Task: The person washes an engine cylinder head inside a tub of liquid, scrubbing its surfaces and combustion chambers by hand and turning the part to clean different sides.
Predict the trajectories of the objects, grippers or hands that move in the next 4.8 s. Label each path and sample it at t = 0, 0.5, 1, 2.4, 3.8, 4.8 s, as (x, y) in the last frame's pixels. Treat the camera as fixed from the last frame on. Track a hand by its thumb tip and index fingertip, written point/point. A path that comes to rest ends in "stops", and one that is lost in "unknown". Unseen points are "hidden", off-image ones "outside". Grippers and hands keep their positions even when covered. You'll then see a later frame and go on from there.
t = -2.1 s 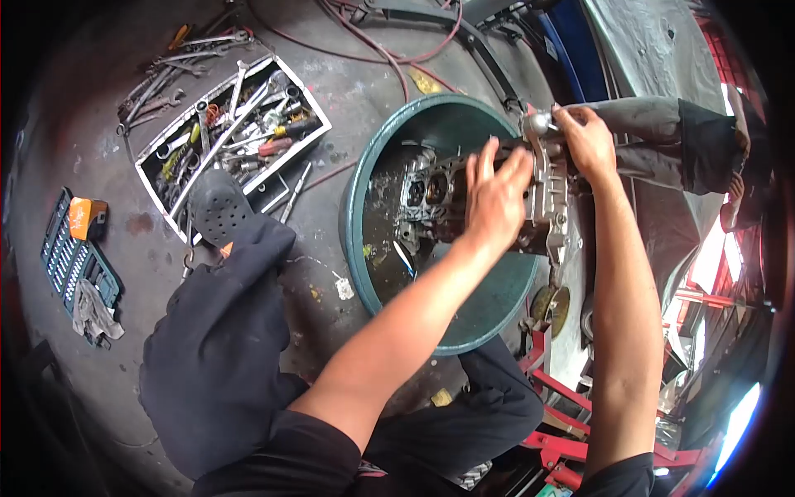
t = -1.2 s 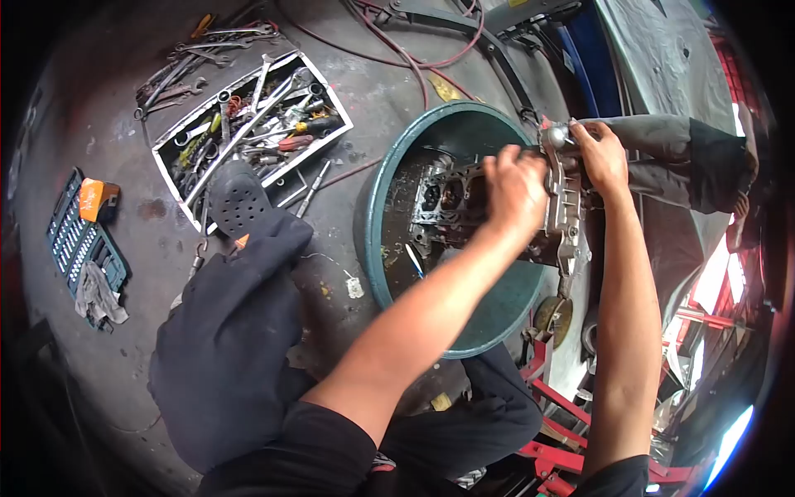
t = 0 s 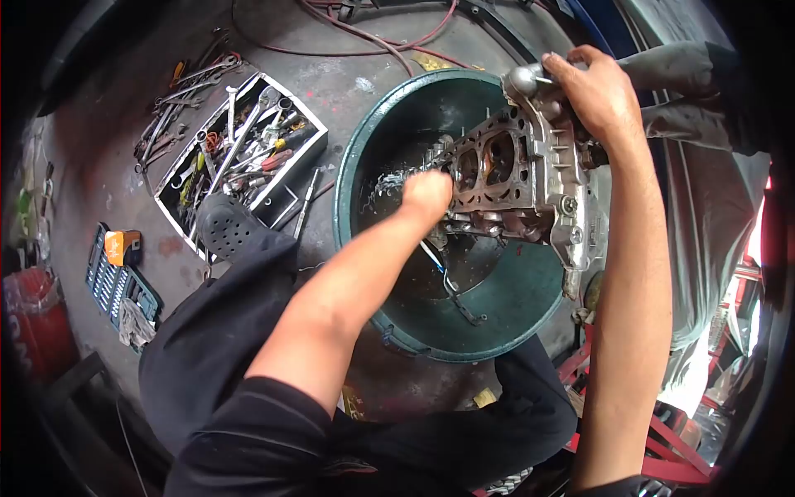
left hand: (438, 189)/(439, 183) (408, 209)/(400, 210) (465, 218)/(465, 191) (478, 231)/(473, 200) (497, 230)/(496, 201) (492, 224)/(486, 195)

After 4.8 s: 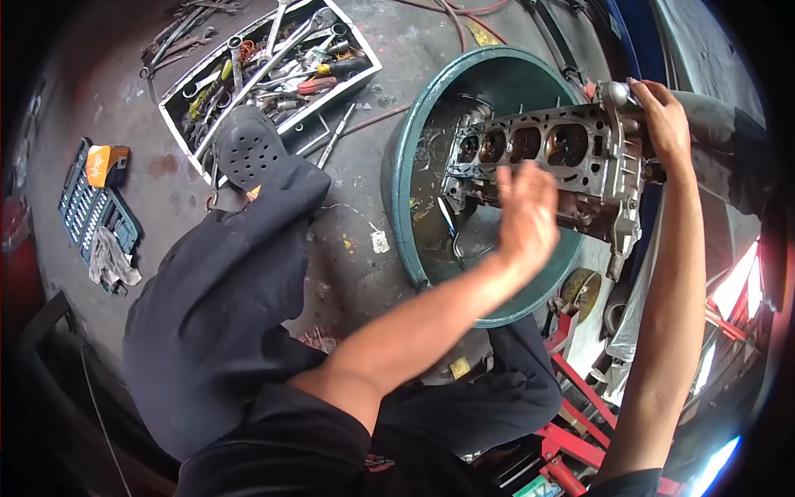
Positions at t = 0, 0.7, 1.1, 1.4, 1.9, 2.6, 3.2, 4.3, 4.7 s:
left hand: (542, 201)/(540, 174) (509, 188)/(509, 169) (494, 187)/(499, 167) (495, 183)/(503, 165) (496, 165)/(507, 146) (496, 144)/(503, 130) (520, 133)/(529, 116) (573, 139)/(580, 118) (561, 129)/(564, 112)

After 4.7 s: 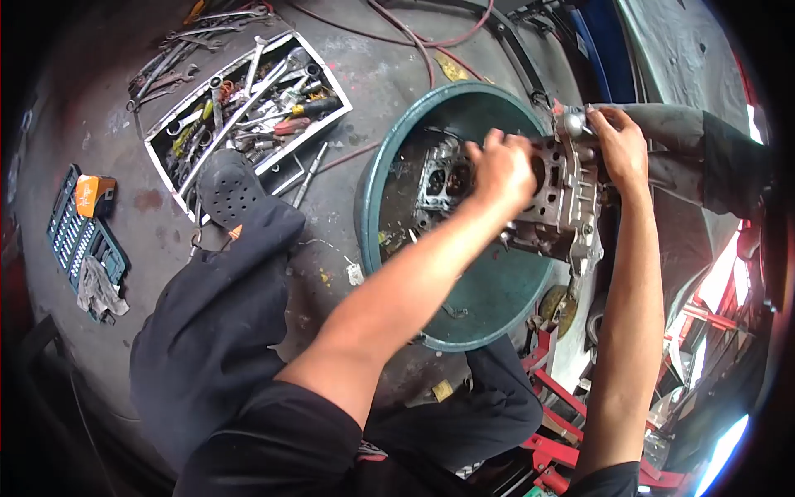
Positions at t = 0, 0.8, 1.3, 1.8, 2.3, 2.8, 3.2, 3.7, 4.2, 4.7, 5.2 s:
metal engine cylinder head: (522, 194) (521, 194) (522, 196) (520, 195) (521, 195) (549, 202) (530, 200) (519, 198) stops
left hand: (520, 161)/(524, 144) (539, 199)/(561, 167) (528, 182)/(543, 159) (505, 170)/(514, 150) (508, 176)/(522, 155) (412, 157)/(409, 153) (412, 188)/(405, 182) (444, 221)/(441, 205) (455, 219)/(453, 206) (494, 233)/(499, 202) (469, 220)/(465, 197)
right hand: (591, 110)/(603, 110) (591, 112)/(603, 111) (592, 110)/(604, 112) (592, 111)/(601, 110) (594, 116)/(604, 115) (623, 133)/(617, 139) (596, 113)/(603, 113) stops

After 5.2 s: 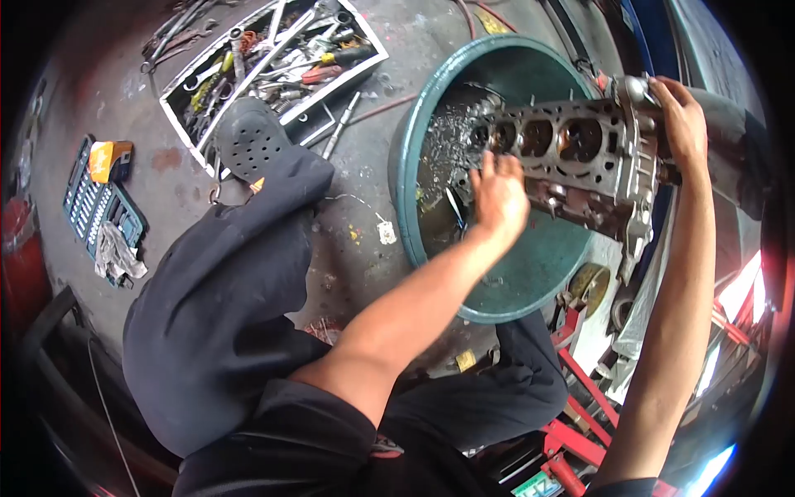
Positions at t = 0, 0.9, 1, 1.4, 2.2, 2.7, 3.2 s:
left hand: (513, 181)/(510, 156) (513, 195)/(508, 160) (493, 180)/(491, 157) (497, 170)/(496, 160) (494, 185)/(494, 162) (485, 169)/(487, 156) (492, 154)/(492, 142)

